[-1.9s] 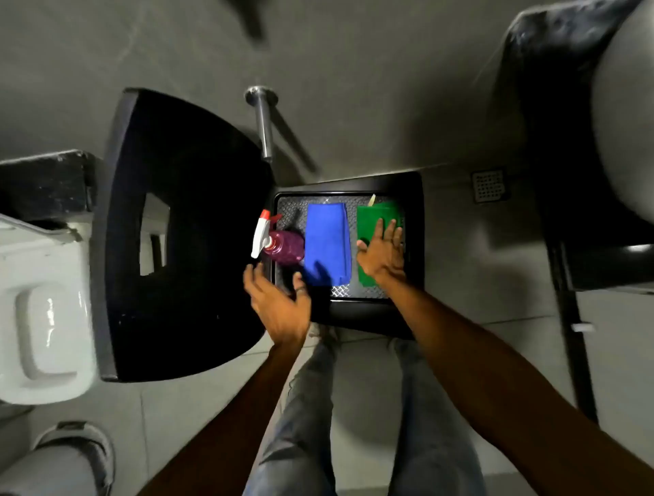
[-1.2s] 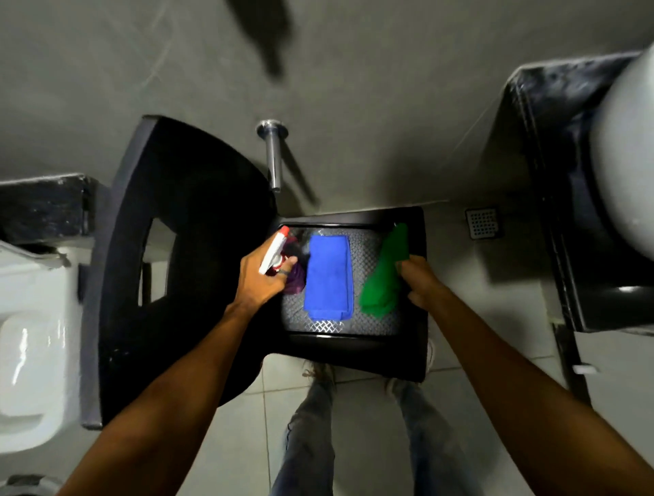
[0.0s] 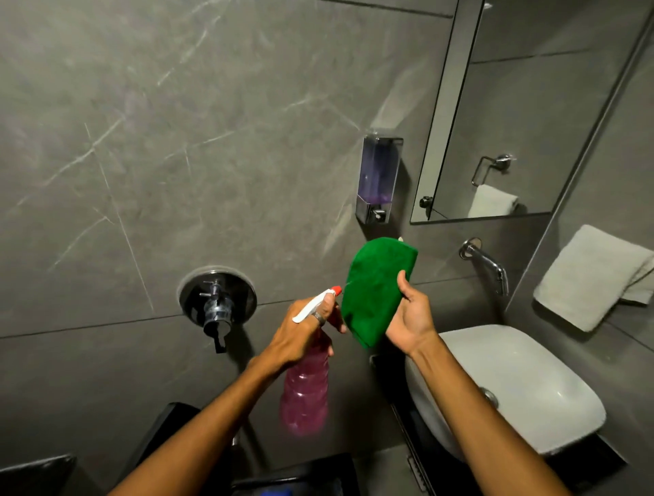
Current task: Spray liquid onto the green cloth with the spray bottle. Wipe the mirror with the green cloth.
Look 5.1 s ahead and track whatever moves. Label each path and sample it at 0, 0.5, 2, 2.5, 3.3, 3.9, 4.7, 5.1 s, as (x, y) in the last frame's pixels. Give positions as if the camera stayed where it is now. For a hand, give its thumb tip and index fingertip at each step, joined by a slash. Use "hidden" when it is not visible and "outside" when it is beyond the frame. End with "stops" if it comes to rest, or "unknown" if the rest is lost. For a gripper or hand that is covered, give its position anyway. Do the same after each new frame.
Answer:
pink spray bottle: (307, 376) (305, 415) outside outside stops
green cloth: (376, 286) (390, 301) (338, 438) (339, 417) (493, 194) outside outside outside
left hand: (333, 293)/(350, 301) (339, 330)/(344, 366) outside/(232, 495) outside (473, 143)/(455, 133) outside (447, 1)/outside (446, 4)/outside
right hand: (397, 271)/(369, 272) (410, 283)/(384, 283) (355, 423)/(335, 418) (357, 401)/(332, 397) (536, 178)/(502, 169) outside outside outside

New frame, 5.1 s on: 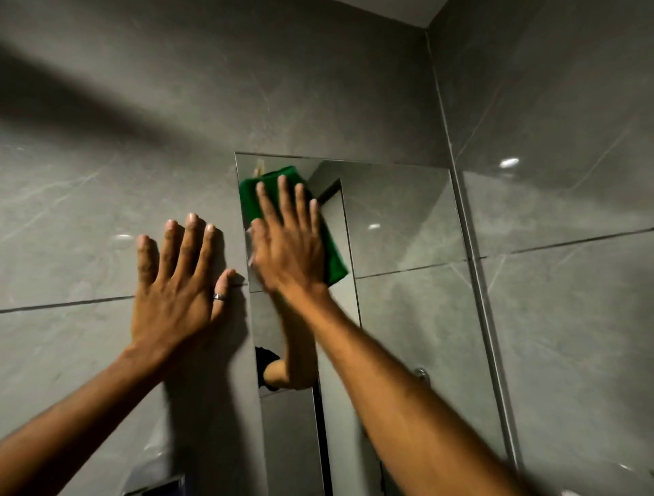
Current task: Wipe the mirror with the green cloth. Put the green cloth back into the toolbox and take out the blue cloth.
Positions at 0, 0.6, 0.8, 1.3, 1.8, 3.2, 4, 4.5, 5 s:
green cloth: (291, 227) (443, 306) (453, 344) (309, 410) (484, 419) hidden hidden hidden hidden
left hand: (229, 277)/(206, 228) (235, 357)/(222, 298) stops
right hand: (259, 221)/(266, 185) (438, 290)/(449, 270) (452, 329)/(470, 317) (277, 433)/(284, 385) (472, 402)/(492, 384) outside unknown

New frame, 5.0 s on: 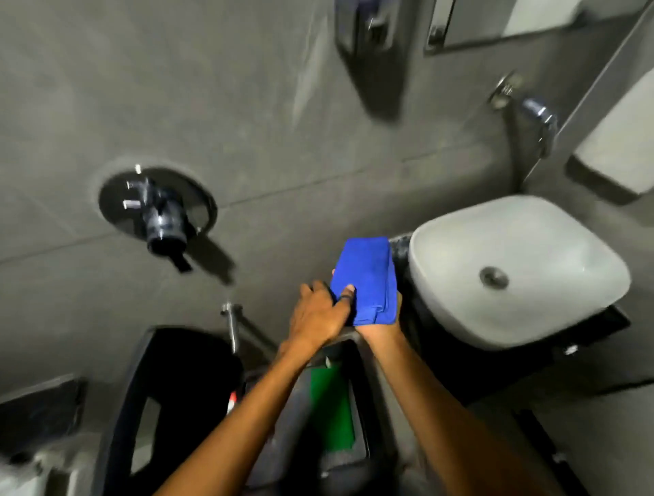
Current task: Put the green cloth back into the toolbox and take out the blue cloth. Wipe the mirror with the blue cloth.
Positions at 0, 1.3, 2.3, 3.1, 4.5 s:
blue cloth: (365, 279) outside outside hidden outside
left hand: (350, 291)/(332, 296) outside outside outside outside
right hand: (364, 299)/(356, 287) outside outside unknown

